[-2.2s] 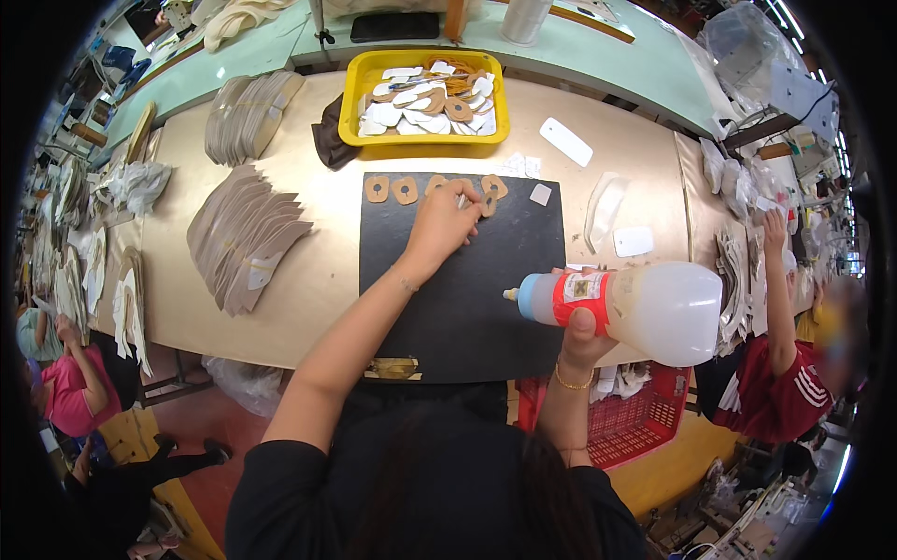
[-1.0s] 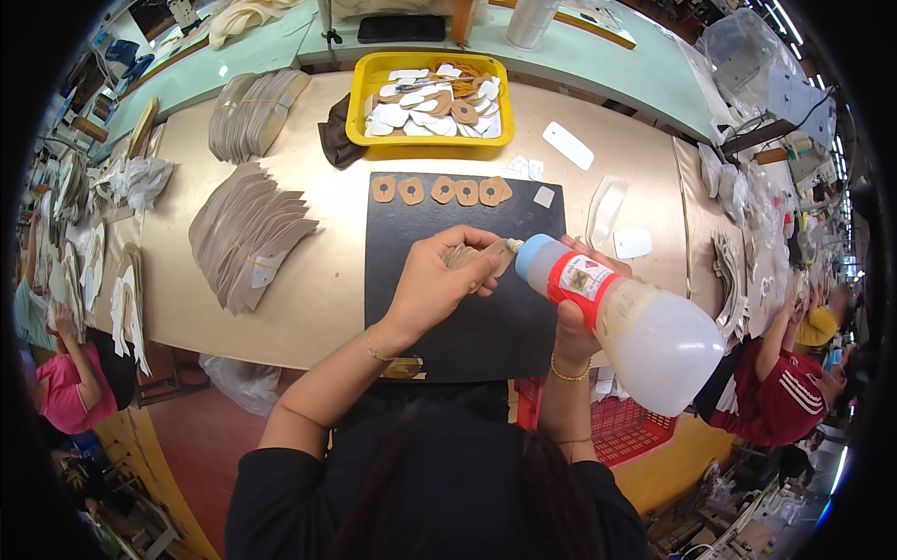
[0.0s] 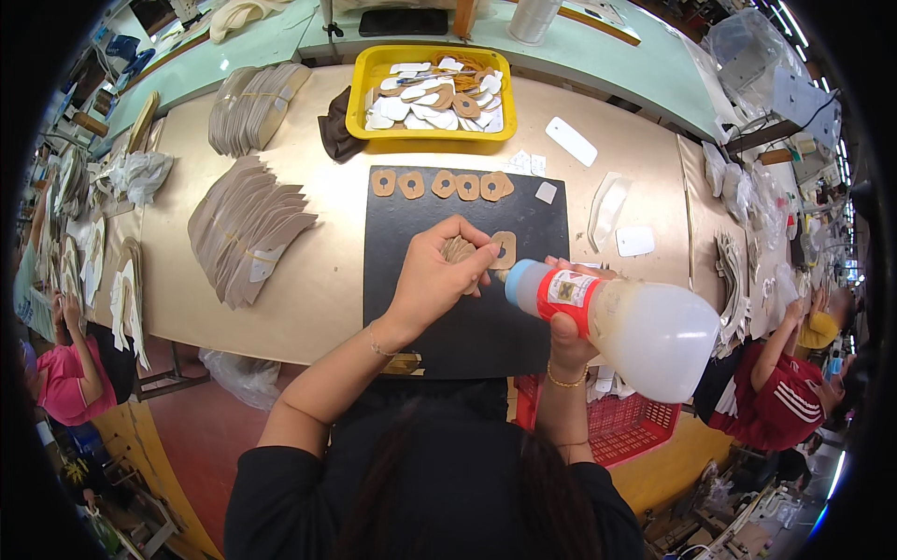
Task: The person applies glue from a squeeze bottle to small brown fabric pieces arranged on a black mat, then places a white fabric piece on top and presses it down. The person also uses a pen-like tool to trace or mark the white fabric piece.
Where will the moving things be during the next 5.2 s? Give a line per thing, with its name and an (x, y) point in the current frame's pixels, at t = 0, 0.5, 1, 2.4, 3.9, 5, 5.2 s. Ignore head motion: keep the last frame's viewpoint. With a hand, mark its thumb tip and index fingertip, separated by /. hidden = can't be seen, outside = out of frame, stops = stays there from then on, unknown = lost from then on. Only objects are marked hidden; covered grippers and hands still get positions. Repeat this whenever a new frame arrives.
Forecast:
small stack of brown fabric pieces: (458, 255) (438, 210) (396, 207) (444, 244) (426, 217) (456, 262) (452, 258)
brown fabric piece with hole: (502, 249) (466, 214) (449, 188) stops
brown fabric piece with hole: hidden hidden hidden (488, 236) (448, 220) (422, 182) (422, 182)
left hand: (499, 247)/(487, 247) (459, 214)/(452, 211) (410, 196)/(414, 186) (480, 238)/(474, 236) (446, 223)/(430, 204) (488, 269)/(490, 275) (485, 259)/(488, 263)
right hand: (545, 327)/(582, 261) (571, 332)/(603, 267) (575, 325)/(610, 264) (526, 331)/(574, 254) (570, 317)/(596, 254) (544, 306)/(592, 243) (565, 330)/(598, 258)

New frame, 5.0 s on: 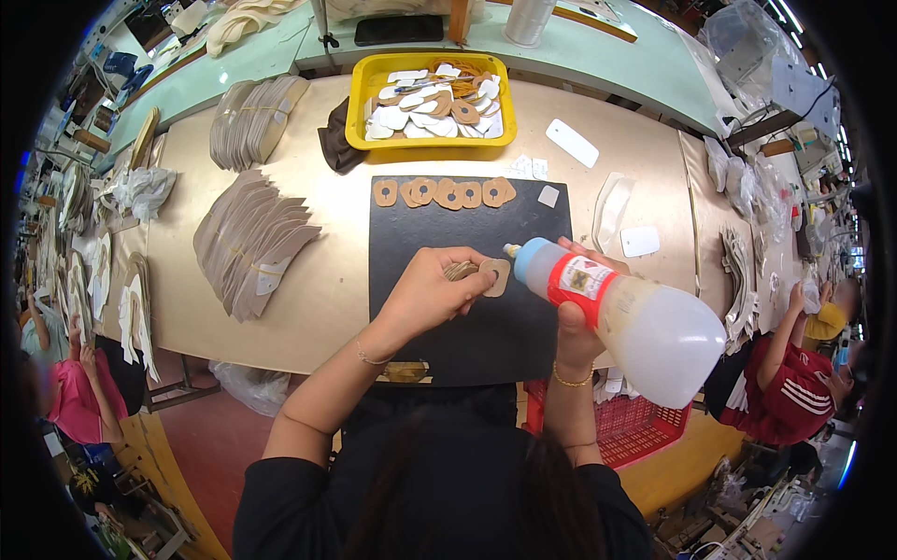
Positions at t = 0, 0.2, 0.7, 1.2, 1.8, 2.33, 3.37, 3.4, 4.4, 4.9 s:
glue squeeze bottle with red label: (619, 308) (631, 313) (619, 306) (620, 302) (641, 311) (622, 317) (617, 322) (619, 323) (633, 319) (642, 304)
small stack of brown fabric pieces: (460, 270) (455, 266) (457, 269) (379, 195) (424, 249) (452, 270) (455, 274) (454, 273) (490, 192) (462, 237)
brown fabric piece with hole: (495, 277) (492, 269) (493, 269) (397, 192) stops
brown fabric piece with hole: hidden hidden hidden hidden (460, 247) (487, 272) (493, 273) (493, 272) (510, 204) (499, 192)
left hand: (491, 276)/(494, 282) (489, 266)/(492, 270) (488, 267)/(494, 262) (402, 191)/(392, 183) (455, 244)/(459, 235) (490, 271)/(487, 260) (489, 269)/(486, 266) (489, 268)/(487, 266) (509, 200)/(502, 199) (498, 241)/(491, 231)
right hand: (548, 313)/(595, 247) (569, 336)/(601, 262) (558, 330)/(593, 265) (573, 323)/(598, 266) (588, 331)/(612, 254) (541, 327)/(588, 251) (553, 343)/(583, 274) (557, 345)/(586, 276) (581, 336)/(612, 280) (585, 304)/(617, 247)

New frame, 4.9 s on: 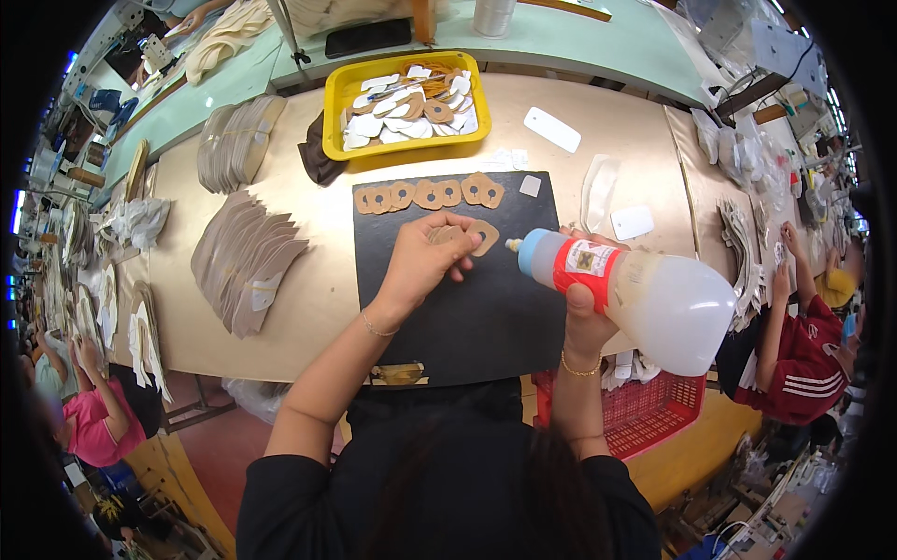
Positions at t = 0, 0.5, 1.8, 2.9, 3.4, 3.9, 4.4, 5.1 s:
glue squeeze bottle with red label: (628, 288) (612, 287) (618, 300) (613, 305) (634, 310) (604, 304) (613, 299) (630, 294)
small stack of brown fabric pieces: (444, 237) (456, 255) (442, 227) (451, 262) (440, 256) (442, 260) (411, 213) (423, 252)
brown fabric piece with hole: (482, 237) (491, 255) (473, 226) (459, 197) stops
brown fabric piece with hole: hidden hidden hidden (487, 262) (479, 255) (479, 252) (442, 215) (417, 200)
left hand: (480, 237)/(473, 227) (492, 256)/(486, 250) (471, 227)/(462, 227) (489, 259)/(490, 258) (478, 253)/(482, 251) (476, 254)/(477, 250) (437, 210)/(431, 213) (460, 246)/(461, 246)
right hand: (565, 294)/(599, 231) (542, 290)/(583, 229) (562, 319)/(594, 252) (542, 319)/(583, 236) (571, 325)/(607, 245) (528, 322)/(564, 250) (561, 323)/(586, 257) (567, 319)/(597, 231)

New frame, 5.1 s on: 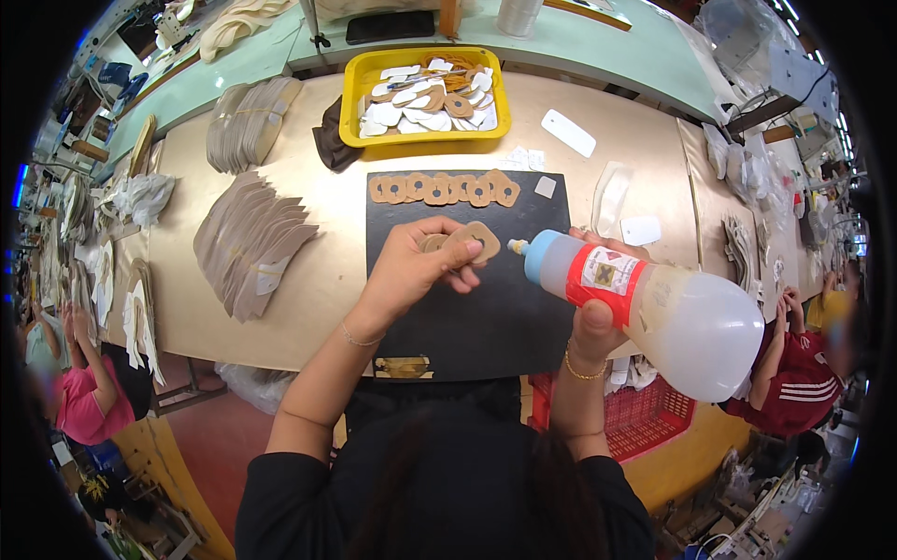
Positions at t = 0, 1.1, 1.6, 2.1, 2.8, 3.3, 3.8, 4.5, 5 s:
glue squeeze bottle with red label: (646, 298) (623, 306) (637, 311) (634, 294) (636, 289) (644, 294) (630, 307) (628, 317) (642, 312)
small stack of brown fabric pieces: (439, 245) (463, 267) (461, 261) (459, 259) (379, 210) (443, 249) (466, 265) (458, 258) (460, 260)
brown fabric piece with hole: (481, 242) (495, 271) (496, 258) (494, 256) (430, 213) (393, 189) stops
brown fabric piece with hole: hidden hidden hidden hidden (393, 227) (476, 258) (499, 265) stops
left hand: (477, 241)/(477, 241) (501, 270)/(500, 266) (496, 253)/(496, 256) (493, 255)/(494, 255) (404, 196)/(400, 190) (476, 255)/(477, 231) (500, 266)/(500, 253) (493, 254)/(490, 253) (496, 258)/(494, 258)
right hand: (586, 319)/(616, 235) (542, 314)/(584, 237) (573, 340)/(606, 258) (578, 311)/(616, 251) (587, 305)/(620, 247) (596, 315)/(618, 249) (558, 318)/(599, 243) (558, 328)/(590, 258) (582, 336)/(609, 257)

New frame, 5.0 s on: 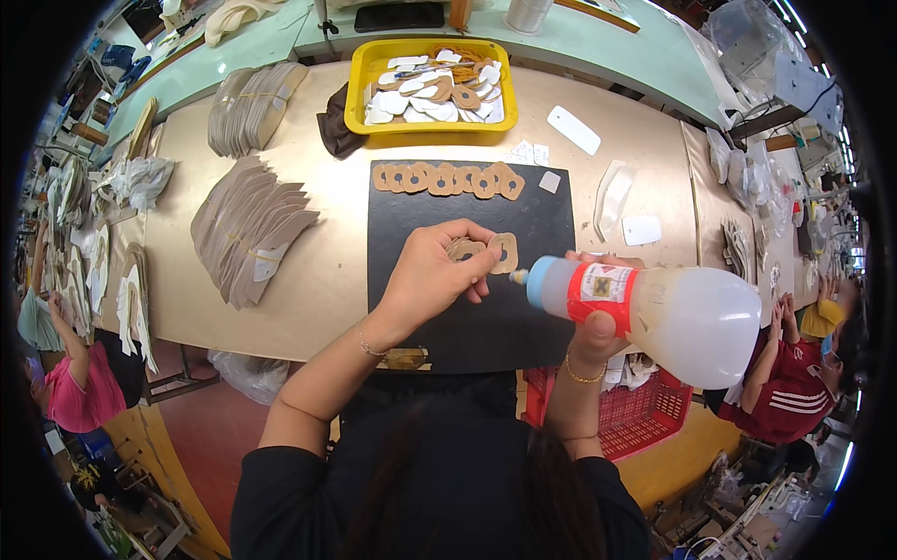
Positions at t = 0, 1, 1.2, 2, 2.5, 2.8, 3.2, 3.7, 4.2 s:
glue squeeze bottle with red label: (646, 308) (680, 294) (679, 297) (642, 305) (628, 316) (620, 317) (643, 320) (617, 311) (621, 311)
small stack of brown fabric pieces: (464, 251) (447, 217) (444, 177) (454, 242) (457, 247) stops
brown fabric piece with hole: (503, 253) (478, 222) (469, 183) stops
brown fabric piece with hole: hidden hidden hidden (487, 240) (498, 255) (499, 260) (499, 250) stops
left hand: (501, 249)/(499, 250) (469, 220)/(468, 222) (465, 182)/(455, 178) (490, 242)/(494, 240) (501, 251)/(496, 248) (502, 254)/(499, 251) (496, 242)/(496, 241) (497, 247)/(497, 243) (495, 249)/(494, 247)
right hand: (587, 330)/(614, 253) (661, 297)/(670, 246) (661, 300)/(669, 251) (594, 322)/(620, 236) (559, 340)/(607, 247) (545, 330)/(598, 247) (584, 345)/(625, 256) (542, 323)/(580, 254) (548, 320)/(579, 252)

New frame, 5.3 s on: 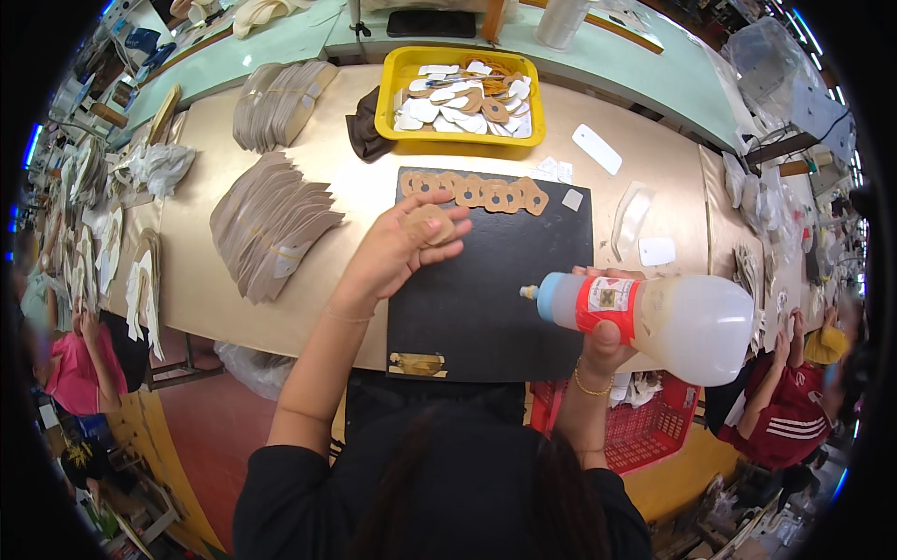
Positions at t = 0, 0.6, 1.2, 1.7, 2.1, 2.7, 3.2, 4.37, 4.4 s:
glue squeeze bottle with red label: (648, 315) (634, 333) (644, 338) (637, 337) (655, 333) (660, 328) (634, 336) (628, 350) (630, 352)
small stack of brown fabric pieces: (426, 225) (477, 264) (470, 256) (471, 256) (465, 221) (443, 218) (476, 260) (468, 266) (467, 266)
brown fabric piece with hole: hidden (509, 271) (514, 258) (515, 255) (492, 225) (480, 198) stops
brown fabric piece with hole: hidden hidden hidden hidden hidden (463, 221) (513, 260) stops
left hand: (440, 218)/(449, 200) (514, 273)/(506, 267) (506, 252)/(505, 258) (508, 252)/(502, 256) (489, 222)/(480, 230) (462, 218)/(461, 214) (512, 262)/(508, 252) (506, 260)/(497, 263) (505, 259)/(497, 263)
right hand: (598, 333)/(621, 265) (554, 346)/(608, 263) (576, 350)/(620, 267) (568, 346)/(605, 270) (607, 346)/(629, 277) (614, 348)/(633, 269) (549, 347)/(612, 264) (551, 362)/(594, 285) (555, 364)/(595, 286)

